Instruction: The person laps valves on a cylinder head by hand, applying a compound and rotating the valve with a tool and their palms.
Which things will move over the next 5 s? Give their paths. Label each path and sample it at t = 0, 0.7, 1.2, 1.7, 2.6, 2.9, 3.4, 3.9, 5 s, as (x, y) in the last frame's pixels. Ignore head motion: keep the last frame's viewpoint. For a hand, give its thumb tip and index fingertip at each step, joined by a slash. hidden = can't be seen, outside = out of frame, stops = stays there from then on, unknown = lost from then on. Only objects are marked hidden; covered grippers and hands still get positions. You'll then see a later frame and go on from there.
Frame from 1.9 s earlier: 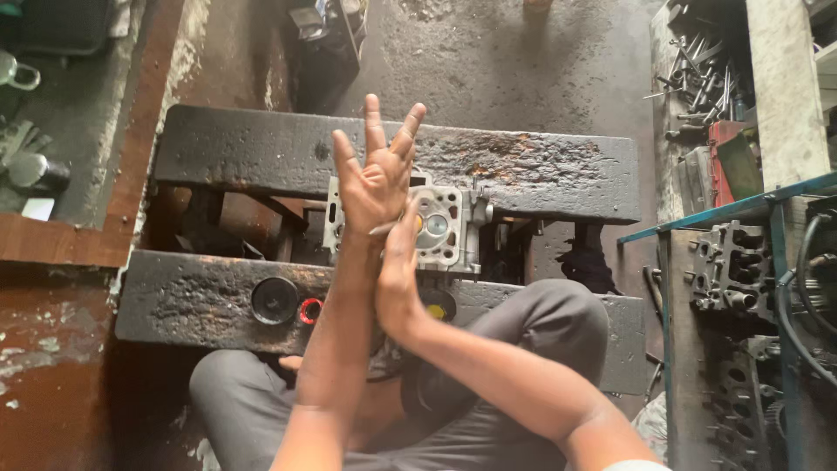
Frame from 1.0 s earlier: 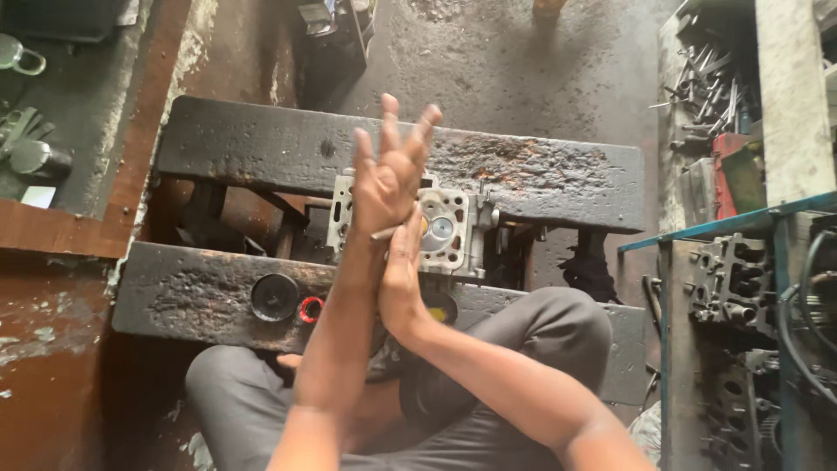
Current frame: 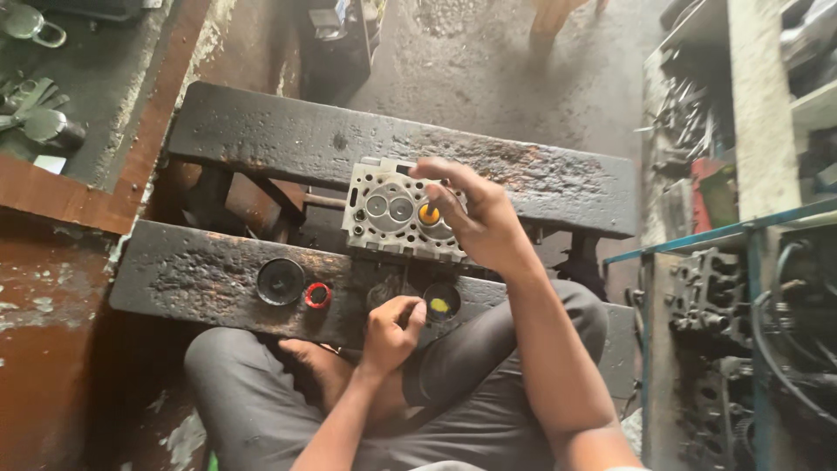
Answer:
left hand: (428, 303)/(427, 304) (408, 319)/(408, 328) (391, 295)/(396, 302) (413, 296)/(411, 304) (410, 297)/(410, 303) (411, 299)/(410, 305) (411, 297)/(411, 303) (410, 301)/(410, 305) (389, 279)/(390, 281)
right hand: (430, 191)/(423, 172) (417, 215)/(432, 202) (433, 192)/(421, 198) (438, 203)/(433, 188) (441, 198)/(432, 193) (425, 210)/(447, 195) (446, 231)/(442, 219) (429, 204)/(451, 193) (449, 132)/(447, 184)

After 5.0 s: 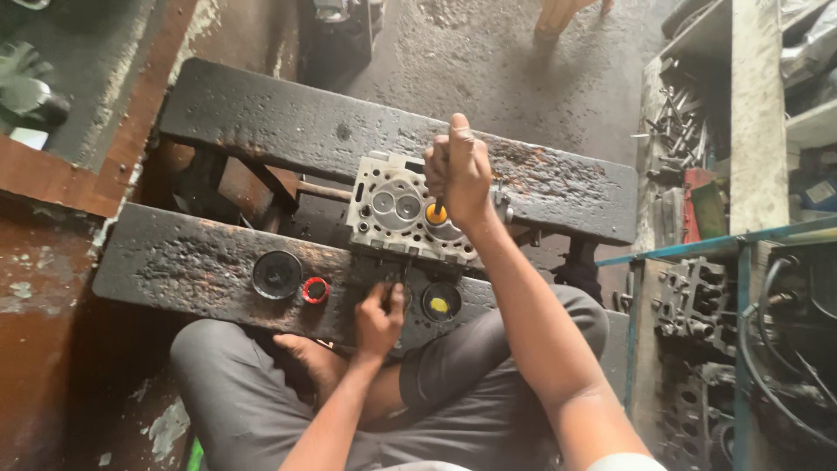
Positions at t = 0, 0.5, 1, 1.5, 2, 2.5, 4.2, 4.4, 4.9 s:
valve lapping stick with orange suction cup: (438, 205) (459, 187) (466, 181) (443, 188) (431, 200) (440, 194) (443, 196) (465, 184) (434, 201)
left hand: (391, 270)/(391, 273) (418, 208)/(404, 160) (445, 215)/(451, 136) (420, 143)/(445, 104) (409, 123)/(435, 91) (450, 156)/(457, 110) (418, 121)/(452, 83) (440, 224)/(449, 158) (391, 283)/(388, 300)
right hand: (466, 123)/(459, 176) (515, 104)/(452, 145) (510, 141)/(505, 119) (486, 166)/(487, 138) (463, 172)/(466, 144) (480, 173)/(472, 144) (476, 175)/(473, 147) (495, 126)/(527, 106) (439, 191)/(431, 174)

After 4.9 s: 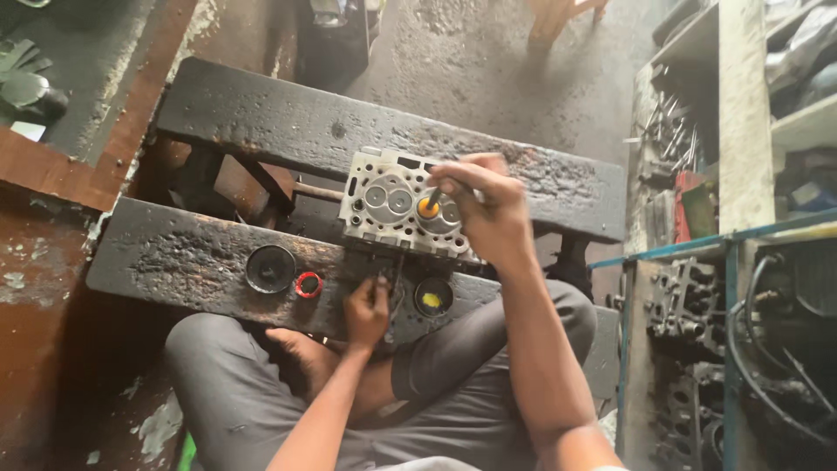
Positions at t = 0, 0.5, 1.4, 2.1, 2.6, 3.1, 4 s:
valve lapping stick with orange suction cup: (434, 198) (444, 210) (448, 203) (451, 194) (454, 195) (456, 199) (449, 195)
right hand: (439, 188)/(432, 171) (450, 193)/(439, 190) (445, 187)/(446, 176) (457, 182)/(451, 180) (443, 175)/(439, 169) (441, 189)/(460, 184) (440, 199)/(454, 185)

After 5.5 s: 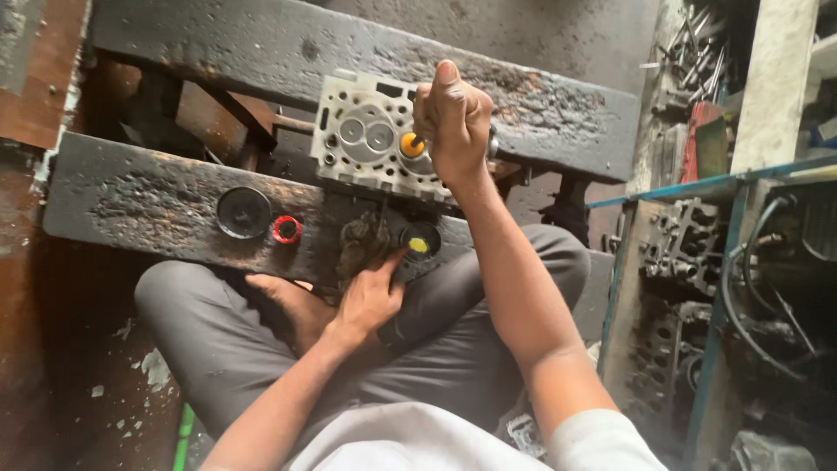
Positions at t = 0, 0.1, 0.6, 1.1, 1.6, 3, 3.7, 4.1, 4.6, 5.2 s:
valve lapping stick with orange suction cup: (417, 140) (414, 141) (417, 139) (416, 137) (414, 112) (412, 137) (410, 132) (412, 134) (413, 125) (413, 133)
left hand: (400, 287)/(407, 249) (398, 286)/(413, 251) (402, 281)/(423, 250) (403, 277)/(425, 251) (402, 277)/(424, 249) (368, 183)/(385, 144) (371, 185)/(387, 147) (375, 187)/(390, 150) stops
right hand: (449, 73)/(445, 131) (446, 87)/(438, 142) (431, 96)/(436, 142) (431, 97)/(435, 139) (384, 121)/(408, 96) (405, 142)/(410, 91) (401, 141)/(408, 97) (407, 138)/(406, 97) (414, 135)/(409, 104) (404, 144)/(412, 102)

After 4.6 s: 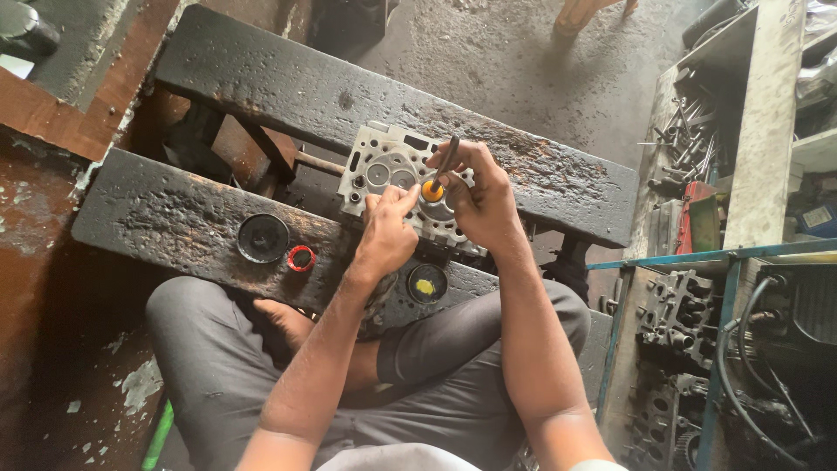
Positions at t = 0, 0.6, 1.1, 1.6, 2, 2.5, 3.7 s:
valve lapping stick with orange suction cup: (443, 169) (441, 176) (445, 174) (445, 175) (441, 182) hidden (458, 200)
left hand: (397, 225)/(413, 189) (400, 224)/(416, 187) (395, 237)/(415, 197) (380, 284)/(357, 251) (370, 310)/(367, 298) (377, 311)/(370, 290) (449, 179)/(451, 151)
right hand: (443, 177)/(442, 151) (432, 185)/(444, 150) (438, 179)/(442, 153) (418, 183)/(448, 136) (463, 119)/(458, 169) (451, 160)/(437, 188) (536, 123)/(538, 105)

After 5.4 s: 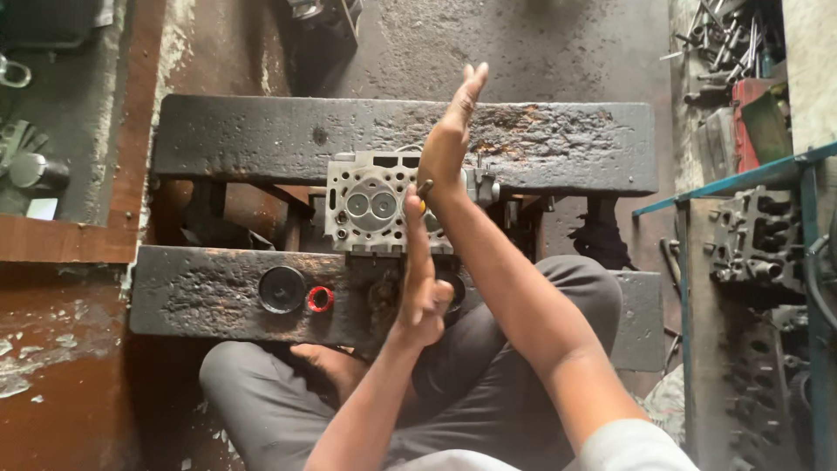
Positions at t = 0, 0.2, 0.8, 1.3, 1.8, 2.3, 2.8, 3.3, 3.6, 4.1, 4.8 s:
valve lapping stick with orange suction cup: (422, 192) (383, 214) (382, 213) (373, 215) (404, 226) (396, 216) (383, 216) (386, 198) (406, 216) (383, 227) (392, 210)
left hand: (408, 257)/(392, 168) (328, 147)/(374, 97) (396, 292)/(400, 294) (385, 291)/(389, 310) (385, 295)/(390, 308) (387, 289)/(390, 307) (379, 288)/(384, 306) (381, 288)/(387, 305) (385, 288)/(391, 305) (379, 288)/(384, 306) (380, 285)/(385, 301)
right hand: (461, 103)/(478, 77) (406, 184)/(420, 146) (386, 217)/(361, 193) (387, 210)/(375, 207) (407, 208)/(398, 203) (393, 220)/(394, 184) (379, 206)/(370, 206) (395, 192)/(387, 190) (394, 211)/(396, 201) (370, 225)/(366, 210) (402, 202)/(400, 194)

